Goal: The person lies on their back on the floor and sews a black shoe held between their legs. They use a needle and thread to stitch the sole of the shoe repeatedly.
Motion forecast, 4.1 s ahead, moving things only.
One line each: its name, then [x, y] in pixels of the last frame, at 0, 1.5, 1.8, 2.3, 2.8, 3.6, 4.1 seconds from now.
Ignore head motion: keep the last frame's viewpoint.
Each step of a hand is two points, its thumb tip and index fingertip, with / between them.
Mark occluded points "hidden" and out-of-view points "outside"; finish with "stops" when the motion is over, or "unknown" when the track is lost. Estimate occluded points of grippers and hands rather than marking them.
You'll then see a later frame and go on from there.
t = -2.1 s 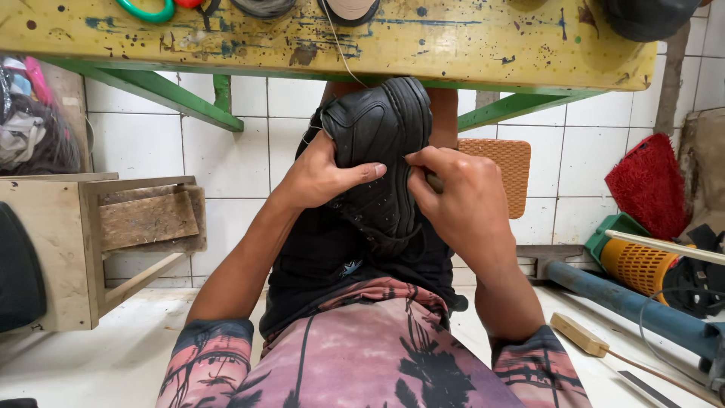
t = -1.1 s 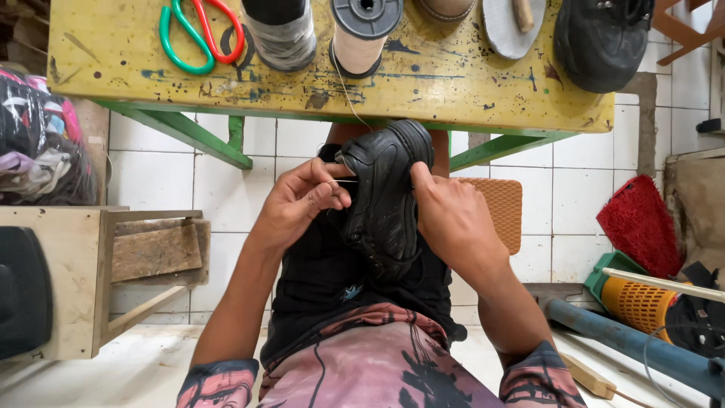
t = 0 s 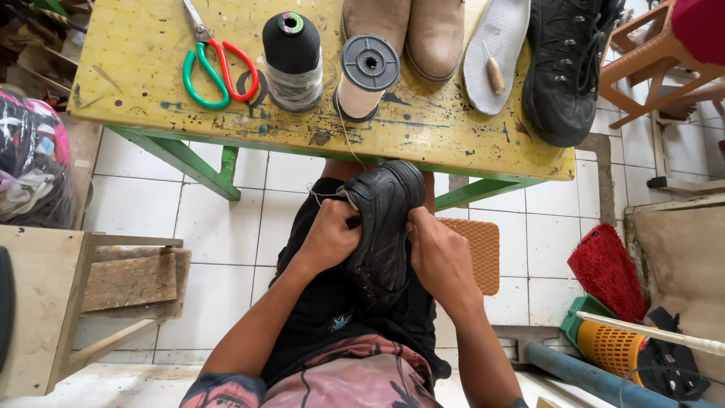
stitching awl: hidden [452, 242] [425, 245] [422, 236] [414, 247] [437, 261] hidden
white thread: [323, 195] [423, 230] [410, 221] [407, 227] [406, 234] [409, 231] [302, 202]
left hand: [379, 211]/[371, 230] [361, 223]/[348, 237] [361, 223]/[349, 240] [361, 221]/[344, 242] [353, 226]/[340, 240] [349, 221]/[345, 240] [275, 198]/[267, 207]
right hand: [413, 226]/[410, 227] [455, 252]/[458, 219] [413, 233]/[417, 218] [421, 227]/[413, 231] [451, 273]/[444, 301] [412, 257]/[436, 216] [374, 256]/[397, 271]

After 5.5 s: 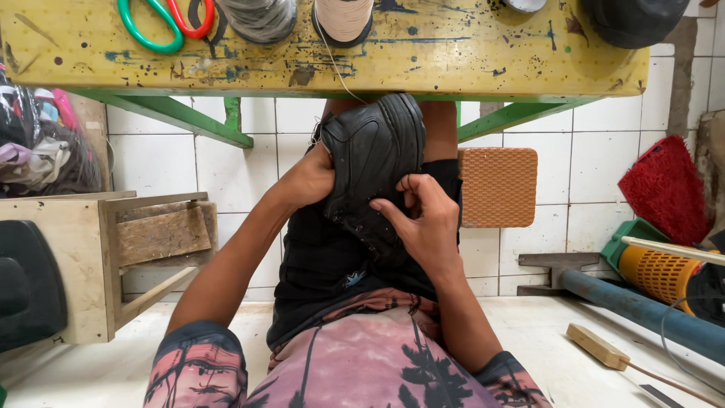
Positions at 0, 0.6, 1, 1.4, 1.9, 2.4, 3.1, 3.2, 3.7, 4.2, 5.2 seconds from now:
black sneaker: [374, 170] [377, 175] [380, 170] [374, 168] [373, 168] [375, 168] [376, 171] [377, 171] [381, 175] [382, 179] [385, 181]
stitching awl: hidden hidden [438, 214] [418, 195] [419, 198] [418, 193] [421, 190] [418, 187] [424, 184] hidden hidden
white thread: [338, 70] [321, 171] [338, 72] [338, 72] [338, 72] [338, 72] [338, 72] [338, 72] [338, 72] [338, 160] [313, 143]
left hand: [363, 163]/[372, 149] [306, 184]/[308, 171] [389, 176]/[382, 137] [377, 178]/[374, 128] [378, 178]/[376, 128] [382, 175]/[380, 131] [388, 174]/[384, 144] [388, 171]/[386, 142] [387, 159]/[381, 169] [320, 155]/[329, 166] [370, 164]/[379, 179]
right hand: [373, 200]/[400, 188] [461, 199]/[461, 199] [429, 211]/[426, 189] [412, 192]/[402, 175] [415, 191]/[401, 174] [417, 192]/[400, 178] [411, 182]/[407, 179] [411, 181]/[409, 179] [409, 177]/[416, 182] [432, 188]/[423, 181] [422, 184]/[423, 180]

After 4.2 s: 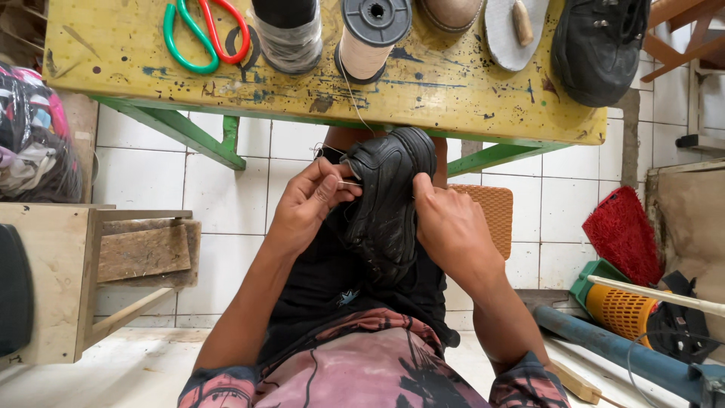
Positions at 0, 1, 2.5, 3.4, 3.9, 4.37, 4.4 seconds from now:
white thread: [347, 182] [326, 165] [425, 211] [413, 201] [416, 209] stops
left hand: [334, 176]/[341, 186] [379, 187]/[385, 200] [382, 177]/[377, 185] [370, 184]/[357, 198] [371, 195]/[353, 212] [368, 190]/[350, 207] [368, 190]/[348, 207]
right hand: [432, 212]/[424, 205] [423, 208]/[424, 205] [446, 216]/[439, 219] [429, 201]/[422, 206] [473, 268]/[480, 284] [450, 241]/[457, 218] [442, 233]/[451, 206]

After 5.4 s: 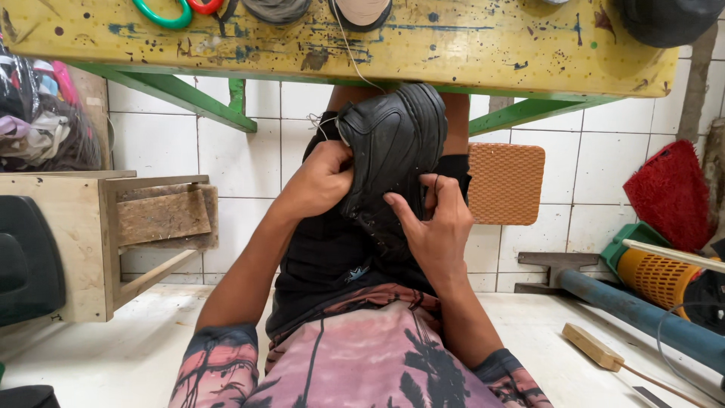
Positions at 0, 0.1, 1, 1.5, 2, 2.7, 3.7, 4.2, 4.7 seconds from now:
black sneaker: [390, 163] [389, 164] [385, 161] [382, 170] [382, 183] [378, 189] stops
white thread: [321, 127] [319, 126] [325, 125] [320, 131] [351, 65] stops
left hand: [376, 158]/[381, 174] [376, 159]/[398, 157] [367, 167]/[381, 139] [363, 164]/[385, 153] [383, 174]/[393, 133] [370, 165]/[378, 146] [371, 171]/[377, 151] [373, 171]/[380, 153] [376, 171]/[383, 152]
right hand: [390, 192]/[424, 176] [388, 192]/[421, 183] [384, 187]/[409, 186] [412, 190]/[427, 171] [410, 193]/[436, 152] [501, 191]/[518, 182] [412, 185]/[398, 174] [416, 186]/[402, 176] [417, 180]/[404, 172]

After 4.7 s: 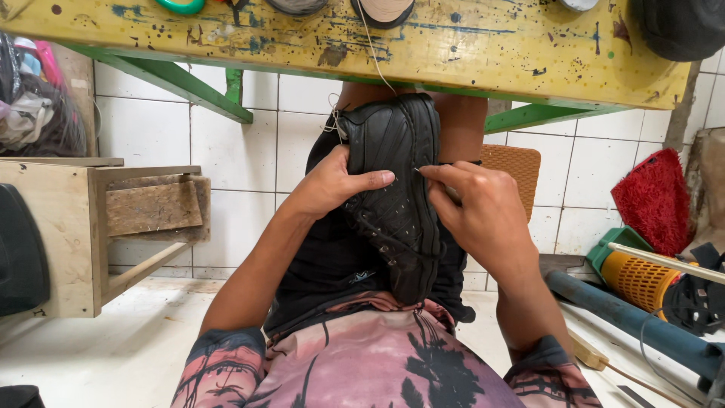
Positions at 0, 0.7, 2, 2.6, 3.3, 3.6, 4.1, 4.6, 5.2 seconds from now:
black sneaker: [394, 193] [391, 196] [380, 199] stops
stitching awl: [442, 186] hidden hidden hidden [431, 215] [437, 215] [430, 192] [437, 186] [428, 184]
white thread: [376, 62] [376, 62] [379, 60] [386, 61] [417, 186] [416, 183] [421, 177] [419, 180] [410, 173]
left hand: [392, 171]/[398, 151] [397, 171]/[400, 150] [367, 145]/[377, 136] [331, 174]/[338, 169] [325, 194]/[330, 192] [326, 198]/[331, 197] [325, 206]/[329, 208] [323, 204]/[324, 207] [321, 199]/[321, 205]
right hand: [434, 181]/[421, 172] [410, 168]/[417, 166] [418, 192]/[416, 184] [425, 188]/[411, 175] [431, 190]/[426, 203] [436, 184]/[428, 191] [430, 177]/[424, 188] [428, 205]/[423, 198] [425, 168]/[418, 170]

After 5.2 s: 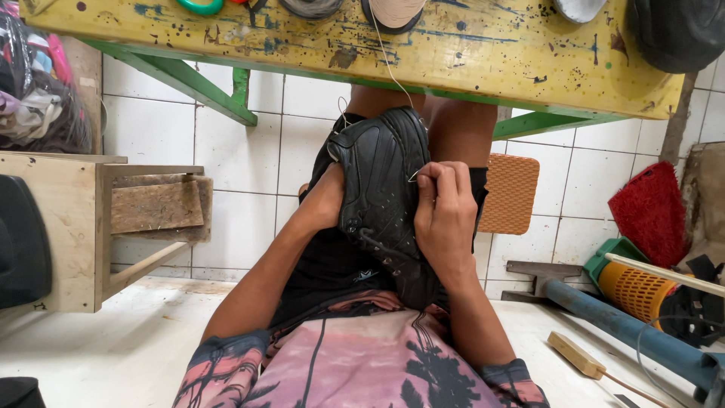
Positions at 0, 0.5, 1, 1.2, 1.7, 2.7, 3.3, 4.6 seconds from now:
stitching awl: [432, 187] [508, 227] hidden hidden hidden hidden hidden [429, 214]
white thread: [413, 177] [422, 187] [418, 192] [419, 193] [297, 177] [392, 87] stops
left hand: [324, 202]/[325, 208] [359, 179]/[356, 188] [358, 178]/[354, 188] [367, 201]/[356, 185] [275, 170]/[279, 210] [358, 195]/[369, 191] [344, 192]/[364, 189] [377, 200]/[378, 166]
right hand: [429, 171]/[422, 173] [498, 234]/[521, 244] [514, 215]/[512, 194] [421, 237]/[435, 180] [389, 224]/[423, 235] [390, 222]/[418, 218] [390, 217]/[414, 209] [420, 205]/[411, 194]

